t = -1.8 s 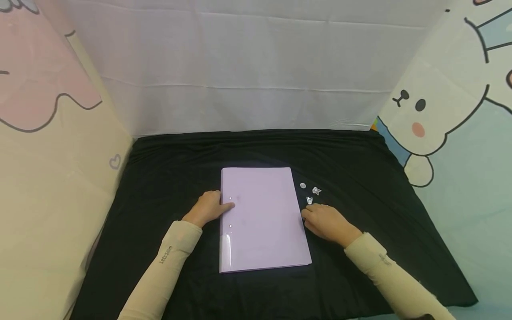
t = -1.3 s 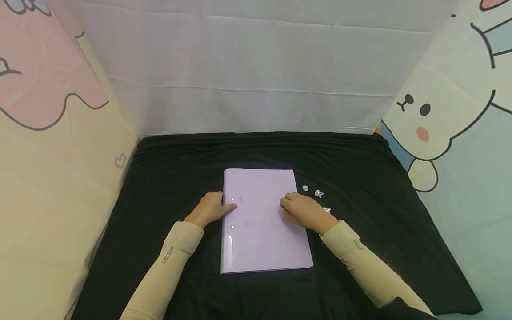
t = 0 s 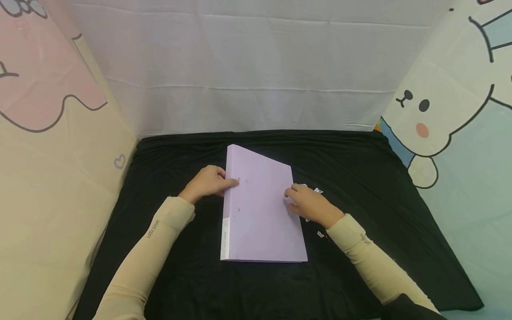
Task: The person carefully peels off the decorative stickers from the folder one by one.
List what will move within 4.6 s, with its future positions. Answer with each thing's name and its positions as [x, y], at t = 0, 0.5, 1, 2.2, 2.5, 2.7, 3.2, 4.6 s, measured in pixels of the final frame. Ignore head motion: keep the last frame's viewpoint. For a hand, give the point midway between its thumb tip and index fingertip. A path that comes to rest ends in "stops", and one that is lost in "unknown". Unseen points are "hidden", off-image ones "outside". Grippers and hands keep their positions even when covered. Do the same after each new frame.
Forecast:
lilac plastic folder: [261, 207] [248, 195] [242, 195] [248, 184] [249, 183] [249, 181] [258, 180] [253, 186]
left hand: [231, 182] [225, 165] [226, 158] [227, 167] [231, 196] [236, 204] [245, 209] [211, 198]
right hand: [287, 202] [273, 183] [241, 179] [242, 181] [246, 174] [252, 167] [268, 164] [294, 191]

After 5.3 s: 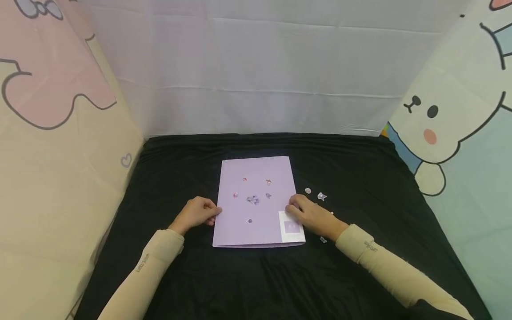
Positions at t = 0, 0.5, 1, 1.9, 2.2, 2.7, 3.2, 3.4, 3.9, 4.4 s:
small pink heart sticker: [245, 179] [245, 182] [245, 182] [246, 182] [246, 183] [225, 185] [204, 187] stops
left hand: [219, 213] [219, 218] [222, 210] [244, 183] [240, 181] [210, 184] [198, 186] [198, 186] [207, 181] [246, 180]

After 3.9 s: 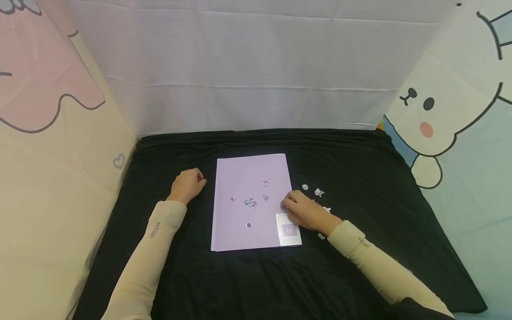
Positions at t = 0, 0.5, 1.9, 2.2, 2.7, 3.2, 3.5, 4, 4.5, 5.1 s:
pink and white character sticker: [266, 183] [266, 183] hidden hidden [194, 200] stops
left hand: [202, 180] [241, 179] [254, 183] [222, 187] [193, 202] [199, 201] [221, 197] [247, 198] [253, 203] [252, 204]

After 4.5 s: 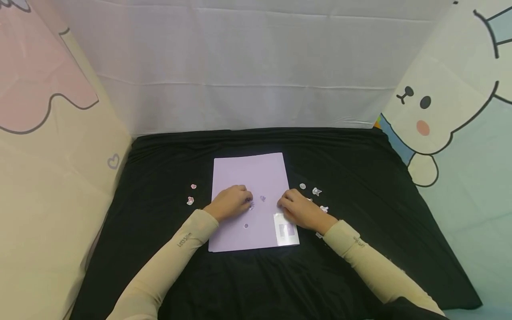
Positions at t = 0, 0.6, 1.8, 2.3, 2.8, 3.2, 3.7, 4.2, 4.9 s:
large purple-blue sticker: [250, 206] [250, 206] [251, 205] [252, 206] [251, 206] [252, 206] [253, 206] [241, 198] [189, 216]
left hand: [251, 202] [250, 204] [252, 202] [250, 203] [249, 203] [249, 203] [248, 203] [233, 199] [182, 217]

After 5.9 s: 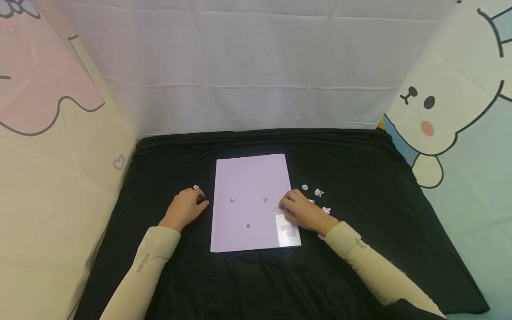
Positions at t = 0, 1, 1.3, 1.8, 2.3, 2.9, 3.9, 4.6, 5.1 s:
small purple sticker: [265, 199] [265, 199] hidden hidden hidden hidden [205, 210] hidden hidden
left hand: [205, 201] [266, 198] [266, 199] [266, 200] [265, 199] [238, 199] [203, 210] [232, 198] [229, 197]

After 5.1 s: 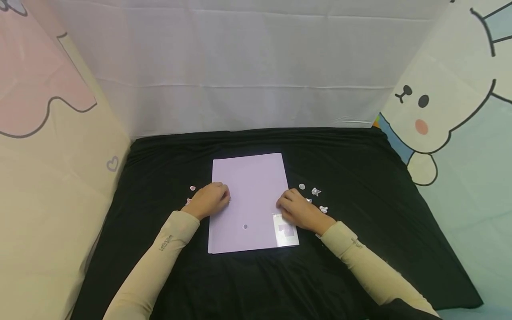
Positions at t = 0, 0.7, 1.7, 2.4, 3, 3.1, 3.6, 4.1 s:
small pink-purple sticker: [229, 199] [202, 184] stops
tiny round purple sticker: [245, 227] [245, 227] [245, 227] [246, 228] [246, 229] [247, 229] [223, 231] [197, 233]
left hand: [226, 197] [199, 183] [229, 203] [245, 225] [245, 227] [244, 228] [238, 225] [195, 232]

